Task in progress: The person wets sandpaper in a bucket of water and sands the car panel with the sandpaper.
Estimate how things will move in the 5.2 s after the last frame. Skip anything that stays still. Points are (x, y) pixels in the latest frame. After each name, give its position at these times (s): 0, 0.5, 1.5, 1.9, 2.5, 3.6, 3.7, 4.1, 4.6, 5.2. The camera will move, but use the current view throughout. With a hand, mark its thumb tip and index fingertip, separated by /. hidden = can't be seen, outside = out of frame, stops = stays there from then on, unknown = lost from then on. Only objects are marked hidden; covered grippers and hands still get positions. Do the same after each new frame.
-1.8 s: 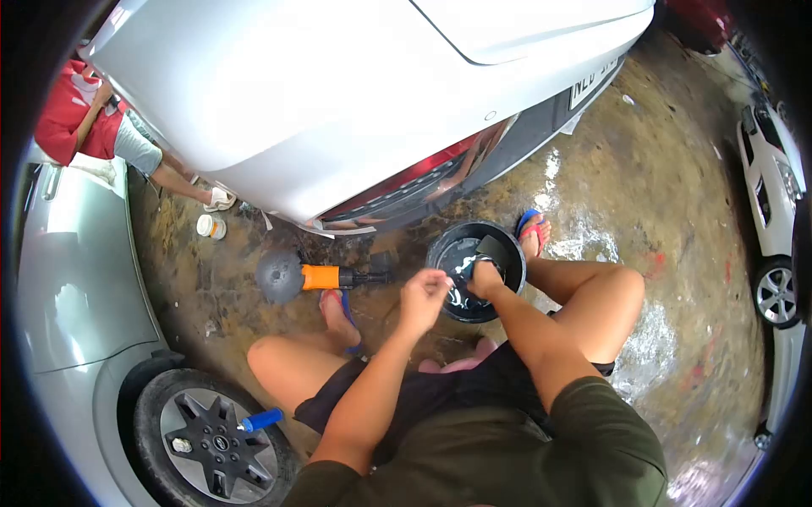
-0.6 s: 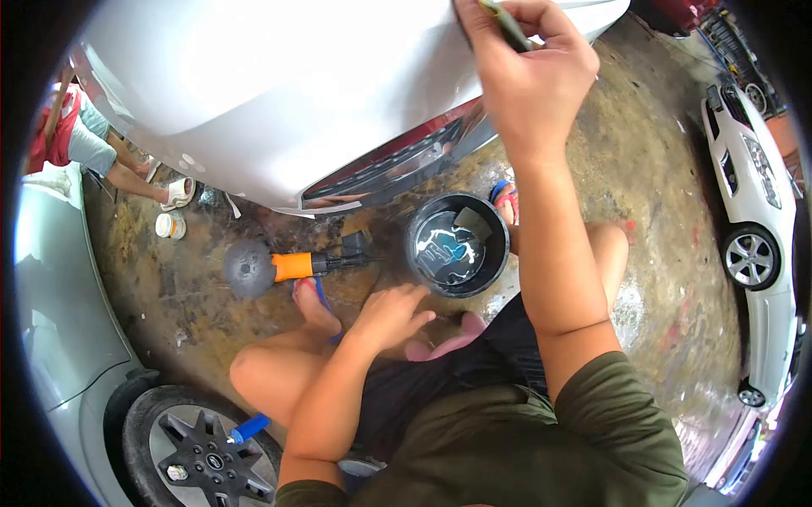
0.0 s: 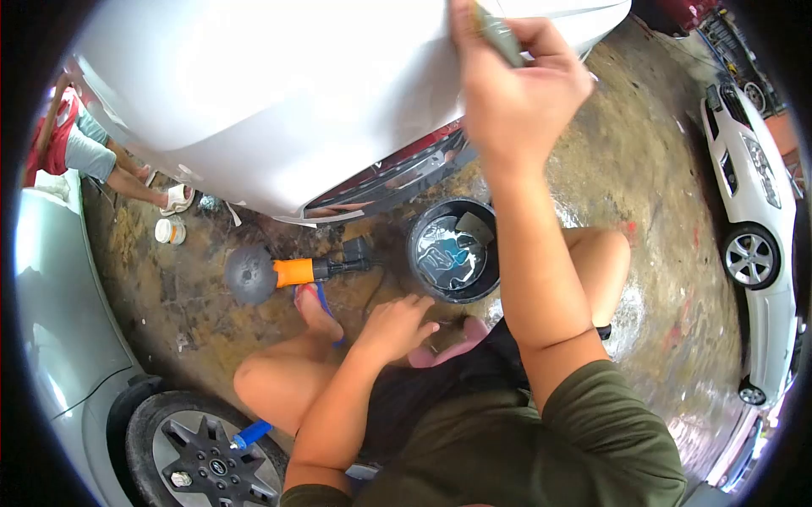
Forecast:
folded grey-green sandpaper: (499, 35) (519, 27) (516, 13) (517, 13) (509, 7) (524, 27) (526, 32) (474, 43) (535, 65) (484, 60)
right hand: (467, 3)/(483, 43) outside/(500, 31) outside/(501, 19) outside/(508, 12) outside/(500, 7) outside/(511, 19) outside/(511, 19) (450, 20)/(477, 44) (485, 12)/(496, 45) (453, 14)/(466, 49)

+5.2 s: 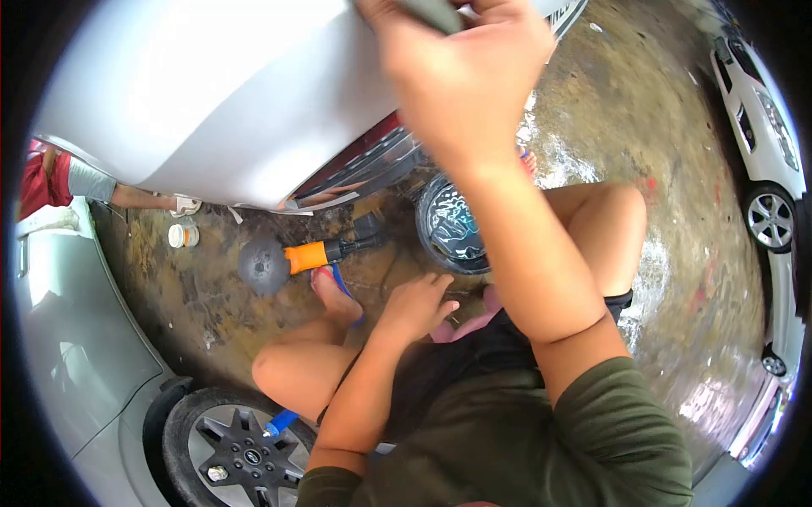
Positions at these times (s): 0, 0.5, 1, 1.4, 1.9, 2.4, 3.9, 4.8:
folded grey-green sandpaper: (429, 13) outside outside outside (410, 13) (388, 3) outside outside
right hand: outside/(405, 5) outside outside outside outside outside outside outside

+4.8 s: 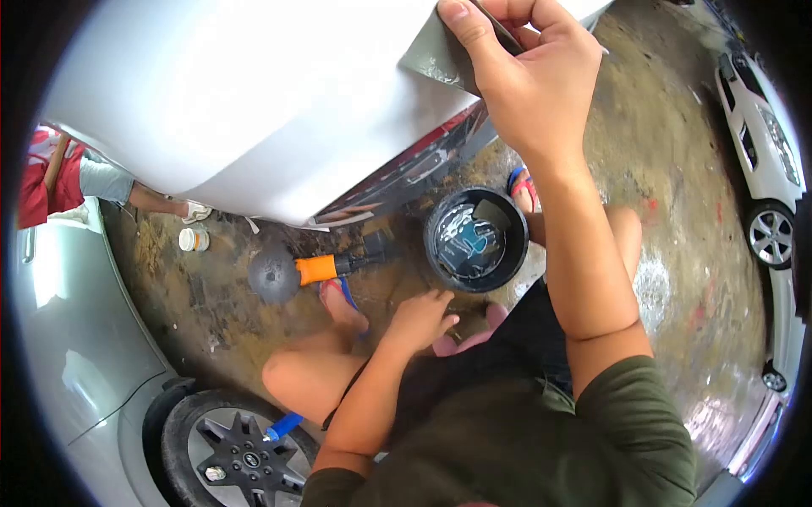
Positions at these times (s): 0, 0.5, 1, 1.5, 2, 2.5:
folded grey-green sandpaper: (444, 53) (448, 49) (454, 64) (439, 57) (413, 44) (385, 76)
right hand: outside/(468, 8) outside/(486, 24) (486, 19)/(485, 40) (480, 20)/(474, 42) (448, 10)/(453, 38) (412, 13)/(434, 39)

